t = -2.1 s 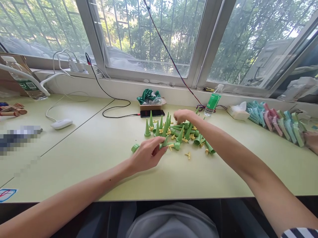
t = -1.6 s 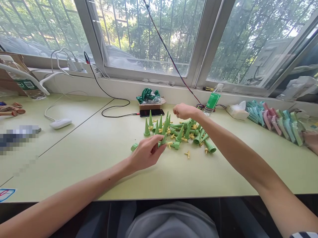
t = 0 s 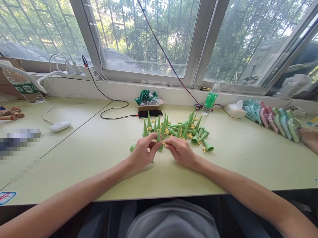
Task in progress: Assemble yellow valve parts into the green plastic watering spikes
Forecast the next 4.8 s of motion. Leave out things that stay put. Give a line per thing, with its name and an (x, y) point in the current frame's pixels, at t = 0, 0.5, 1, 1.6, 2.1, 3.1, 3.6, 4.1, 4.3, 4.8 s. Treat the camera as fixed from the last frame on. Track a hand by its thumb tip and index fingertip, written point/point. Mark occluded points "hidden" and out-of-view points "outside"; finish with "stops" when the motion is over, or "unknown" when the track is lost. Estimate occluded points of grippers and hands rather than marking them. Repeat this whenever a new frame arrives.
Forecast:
green plastic watering spike: (159, 139) (162, 143) (157, 138) (158, 141) (161, 143) (158, 140) (162, 145) (162, 146) (162, 145) (158, 138)
left hand: (161, 143)/(161, 143) (161, 146)/(163, 146) (160, 138)/(160, 136) (161, 142)/(160, 142) (161, 145)/(162, 144) (161, 139)/(160, 140) (163, 147)/(164, 147) (163, 150)/(166, 151) (163, 148)/(166, 148) (162, 138)/(160, 138)
right hand: (167, 145)/(164, 147) (167, 143)/(168, 150) (166, 142)/(162, 137) (166, 146)/(162, 144) (166, 146)/(168, 152) (165, 147)/(162, 144) (168, 144)/(170, 153) (168, 141)/(173, 155) (167, 140)/(173, 153) (165, 141)/(163, 139)

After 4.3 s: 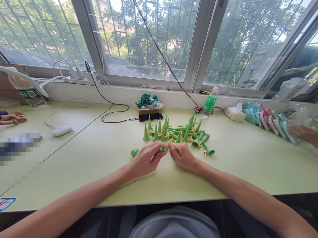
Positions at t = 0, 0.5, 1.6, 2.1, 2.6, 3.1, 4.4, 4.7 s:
green plastic watering spike: (163, 148) (159, 142) (163, 145) (161, 144) (161, 144) (163, 147) (165, 148) (164, 149)
yellow valve body: (168, 150) (165, 143) (167, 151) (165, 147) (166, 145) (167, 149) stops
left hand: (164, 151)/(167, 152) (163, 141)/(161, 141) (163, 149)/(163, 150) (162, 147)/(163, 146) (165, 142)/(162, 144) (166, 149)/(164, 150) (168, 150)/(164, 151) (169, 149)/(163, 151)
right hand: (168, 143)/(174, 157) (166, 145)/(164, 143) (166, 145)/(171, 155) (165, 142)/(171, 154) (166, 146)/(169, 151) (167, 145)/(173, 154) (167, 143)/(174, 157) (168, 145)/(173, 156)

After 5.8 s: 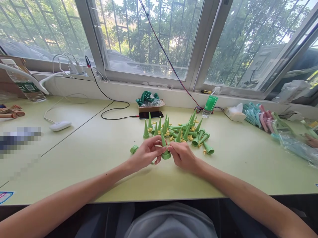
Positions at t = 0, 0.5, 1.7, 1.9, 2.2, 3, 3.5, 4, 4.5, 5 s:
green plastic watering spike: (165, 148) (164, 146) (160, 141) (153, 131) (153, 134) (157, 143) (157, 145) (157, 144) (156, 139) (157, 138)
yellow valve body: (168, 147) hidden (165, 147) (158, 134) (158, 136) (162, 145) (162, 147) (162, 146) (161, 142) (162, 141)
small yellow valve pin: hidden hidden (159, 152) (159, 152) (158, 152) (169, 137) (172, 138) stops
left hand: (169, 148)/(164, 150) (168, 147)/(166, 148) (164, 140)/(166, 140) (159, 135)/(158, 134) (158, 137)/(157, 138) (161, 145)/(158, 147) (162, 148)/(158, 142) (162, 149)/(154, 148) (159, 143)/(156, 146) (160, 141)/(160, 143)
right hand: (169, 147)/(175, 156) (167, 147)/(175, 155) (164, 152)/(170, 156) (164, 150)/(166, 155) (161, 153)/(161, 155) (172, 140)/(170, 141) stops

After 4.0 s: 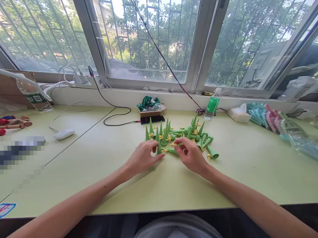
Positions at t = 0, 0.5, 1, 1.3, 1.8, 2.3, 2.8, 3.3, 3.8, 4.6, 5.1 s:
green plastic watering spike: (159, 149) (158, 144) (159, 143) (161, 145) (162, 148) (162, 150) (163, 151) (162, 149) (163, 151) (163, 152) (164, 153)
small yellow valve pin: (174, 145) (174, 145) (172, 145) (171, 147) (171, 149) (171, 150) (171, 151) (171, 150) (171, 151) (172, 152) (171, 154)
left hand: (164, 154)/(157, 154) (161, 148)/(159, 151) (162, 146)/(162, 148) (163, 148)/(163, 150) (165, 151)/(165, 153) (166, 153)/(168, 153) (166, 153)/(168, 153) (166, 153)/(167, 153) (166, 154)/(166, 155) (166, 154)/(169, 153) (168, 156)/(170, 155)
right hand: (175, 146)/(174, 147) (175, 145)/(174, 147) (175, 146)/(174, 147) (173, 148)/(172, 149) (171, 150)/(171, 151) (172, 150)/(172, 152) (172, 150)/(173, 154) (173, 150)/(172, 152) (172, 150)/(172, 153) (171, 153)/(171, 154) (172, 151)/(177, 160)

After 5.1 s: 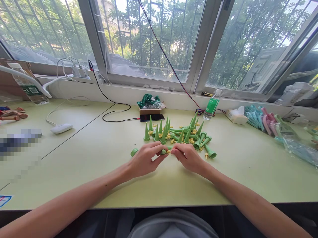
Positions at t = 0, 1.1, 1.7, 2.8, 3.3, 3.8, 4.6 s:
right hand: (171, 149)/(175, 158) (173, 146)/(175, 157) (173, 146)/(178, 157) (171, 149)/(172, 152) (172, 150)/(176, 156) (170, 149)/(172, 153) (171, 150)/(176, 157)

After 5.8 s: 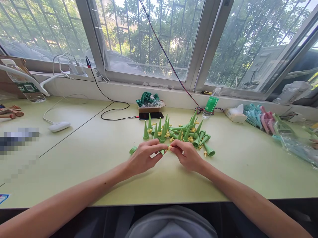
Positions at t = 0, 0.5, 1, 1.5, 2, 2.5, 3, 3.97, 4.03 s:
green plastic watering spike: (162, 151) (162, 152) (161, 148) (161, 147) (163, 147) (149, 133) (145, 131) stops
yellow valve body: (167, 149) (168, 150) (165, 149) (165, 148) (166, 149) (152, 136) hidden hidden hidden
left hand: (164, 151)/(168, 150) (164, 151)/(169, 150) (164, 150)/(164, 151) (165, 152)/(154, 156) (165, 151)/(157, 156) (153, 136)/(143, 142) (147, 135)/(140, 141) (130, 122)/(134, 122) (133, 116)/(139, 115)
right hand: (171, 148)/(172, 152) (171, 148)/(172, 154) (170, 148)/(176, 155) (170, 148)/(177, 156) (170, 148)/(173, 155) (169, 149)/(173, 157) (168, 150)/(174, 159) (165, 154)/(175, 160) (165, 154)/(175, 160)

